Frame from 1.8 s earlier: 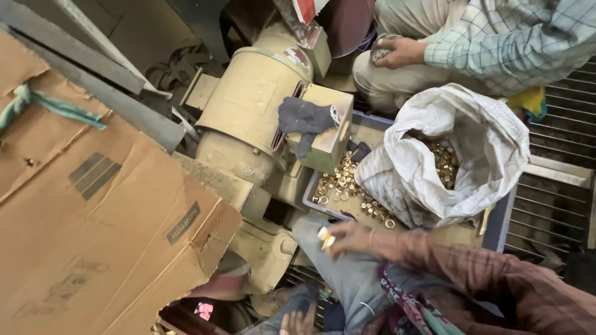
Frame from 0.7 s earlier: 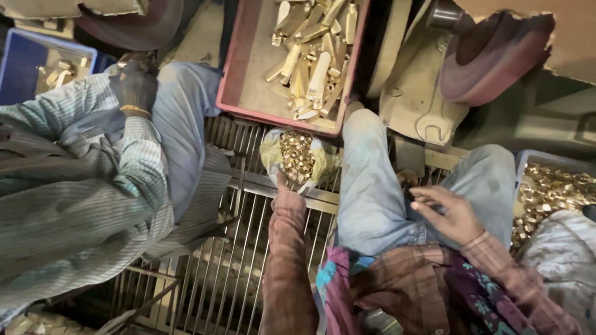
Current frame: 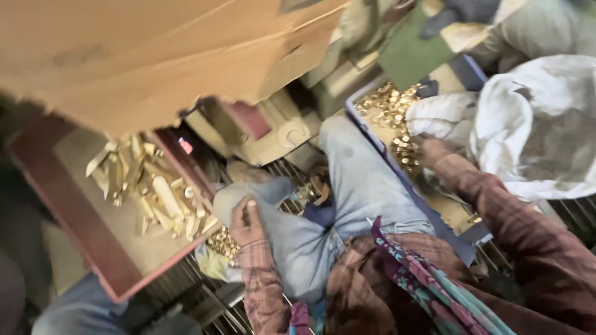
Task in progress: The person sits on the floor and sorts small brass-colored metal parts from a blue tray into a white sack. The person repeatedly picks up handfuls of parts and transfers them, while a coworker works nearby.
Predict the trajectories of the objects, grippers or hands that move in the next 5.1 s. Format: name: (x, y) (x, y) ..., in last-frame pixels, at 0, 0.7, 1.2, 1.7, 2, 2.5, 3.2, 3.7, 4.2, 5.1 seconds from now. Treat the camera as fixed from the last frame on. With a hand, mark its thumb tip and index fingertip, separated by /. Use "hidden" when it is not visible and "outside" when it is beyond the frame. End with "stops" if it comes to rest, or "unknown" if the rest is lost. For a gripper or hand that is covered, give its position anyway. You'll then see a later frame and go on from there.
handful of brass nuts: hidden hidden hidden hidden hidden hidden (375, 131) (241, 279) (223, 274) hidden
left hand: (252, 201)/(249, 195) (265, 191)/(261, 188) (265, 189)/(261, 186) (267, 189)/(263, 186) (268, 188)/(264, 185) (268, 188)/(265, 186) (294, 185)/(294, 177) (224, 277)/(233, 256) (219, 290)/(226, 275) (258, 195)/(254, 190)
right hand: (413, 153)/(409, 139) (391, 146)/(387, 141) (387, 134)/(382, 130) (380, 129)/(377, 120) (377, 133)/(376, 119) (381, 131)/(373, 125) (374, 141)/(375, 121) (264, 287)/(248, 282) (307, 229)/(293, 216) (403, 165)/(404, 156)

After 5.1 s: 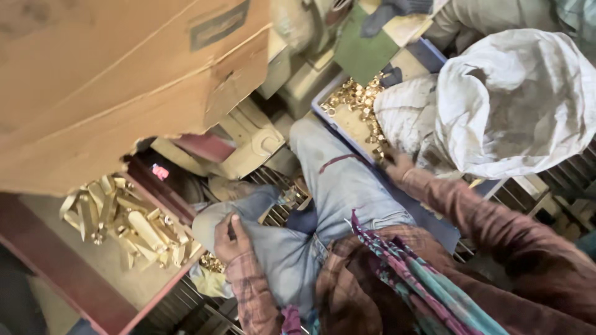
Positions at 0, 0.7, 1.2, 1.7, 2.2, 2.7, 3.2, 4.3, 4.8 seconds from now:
left hand: (234, 217)/(231, 212) (241, 213)/(238, 211) (242, 212)/(238, 210) (241, 210)/(238, 210) (244, 205)/(240, 204) (243, 205)/(240, 204) (242, 203)/(238, 202) (242, 203)/(238, 201) (253, 206)/(250, 201)
right hand: (379, 160)/(379, 150) (372, 146)/(382, 137) (363, 134)/(367, 122) (353, 113)/(360, 91) (363, 117)/(360, 100) (342, 121)/(338, 105) (351, 127)/(336, 108) (354, 124)/(340, 118) (361, 127)/(356, 115)

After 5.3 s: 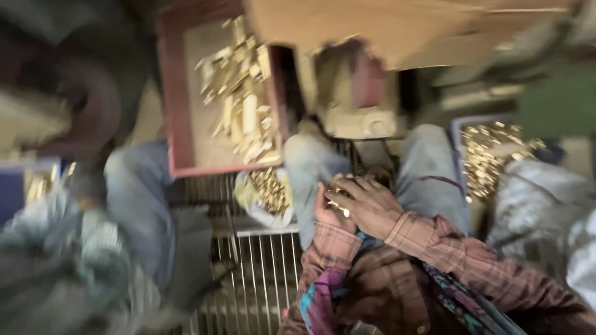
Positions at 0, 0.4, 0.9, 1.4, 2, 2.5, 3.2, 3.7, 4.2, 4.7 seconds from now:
handful of brass nuts: (338, 200) (290, 227) (268, 215) hidden hidden hidden hidden hidden hidden hidden
left hand: (319, 185)/(339, 177) (268, 222)/(279, 213) (253, 212)/(264, 206) (293, 184)/(293, 177) (335, 170)/(332, 166) (333, 166)/(329, 164) (332, 165)/(328, 164) (334, 166)/(330, 167) (338, 165)/(332, 163) (336, 167)/(332, 162)
right hand: (351, 207)/(330, 191) (304, 246)/(291, 232) (375, 218)/(367, 203) (486, 171)/(488, 161) (473, 157)/(480, 143) (474, 145)/(474, 130) (465, 157)/(470, 135) (464, 151)/(463, 139) (461, 156)/(461, 144) (495, 156)/(501, 149)

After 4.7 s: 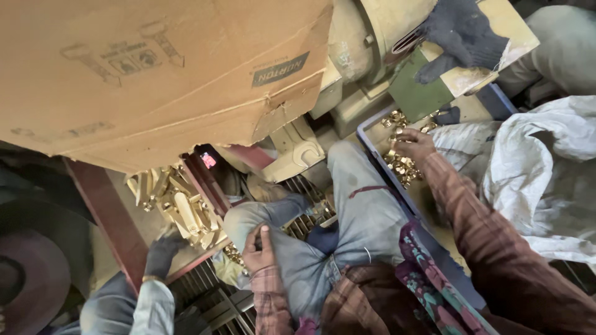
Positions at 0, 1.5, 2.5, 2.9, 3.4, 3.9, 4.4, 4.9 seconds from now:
handful of brass nuts: (397, 140) (239, 283) hidden hidden hidden hidden hidden hidden
left hand: (265, 228)/(261, 224) (232, 302)/(242, 291) (247, 227)/(246, 222) stops
right hand: (393, 144)/(396, 134) (330, 245)/(322, 232) (408, 194)/(402, 175) (403, 187)/(394, 173) (398, 180)/(393, 164) (396, 178)/(389, 164) (398, 177)/(390, 168) (400, 172)/(408, 162)

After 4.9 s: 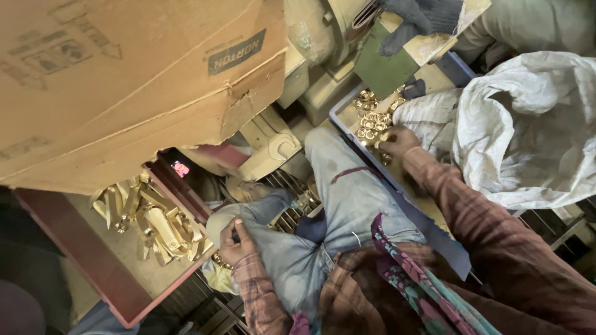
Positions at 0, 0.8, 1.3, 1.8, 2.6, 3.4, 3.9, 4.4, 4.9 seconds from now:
handful of brass nuts: (383, 140) (263, 285) (250, 314) (252, 300) hidden hidden hidden hidden hidden
left hand: (239, 222)/(237, 219) (245, 268)/(254, 254) (239, 306)/(243, 292) (241, 304)/(245, 292) (224, 251)/(224, 244) (235, 238)/(234, 234) stops
right hand: (379, 145)/(385, 135) (264, 294)/(245, 287) (252, 318)/(237, 315) (259, 283)/(248, 280) (377, 145)/(375, 139) (367, 150)/(352, 140) (372, 155)/(356, 142) (362, 148)/(352, 140) (366, 147)/(359, 139)

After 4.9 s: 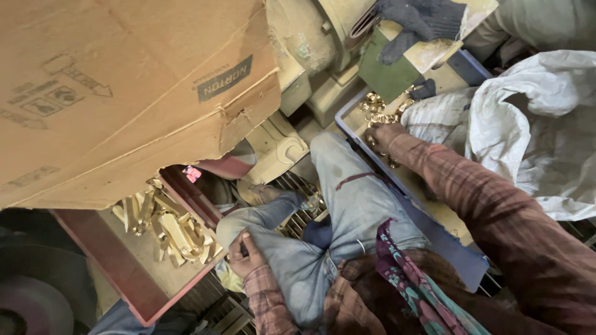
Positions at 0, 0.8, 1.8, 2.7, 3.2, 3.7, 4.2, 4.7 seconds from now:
handful of brass nuts: hidden hidden (315, 217) (249, 283) hidden hidden hidden hidden
left hand: (246, 234)/(245, 230) (246, 233)/(245, 230) (268, 236)/(285, 217) (236, 296)/(240, 285) (239, 277)/(246, 265) (248, 233)/(248, 229) stops
right hand: (376, 144)/(368, 136) (383, 154)/(374, 147) (312, 229)/(305, 219) (291, 268)/(278, 253) (362, 160)/(358, 149) (404, 167)/(403, 157) (392, 157)/(399, 137) (394, 156)/(393, 140)

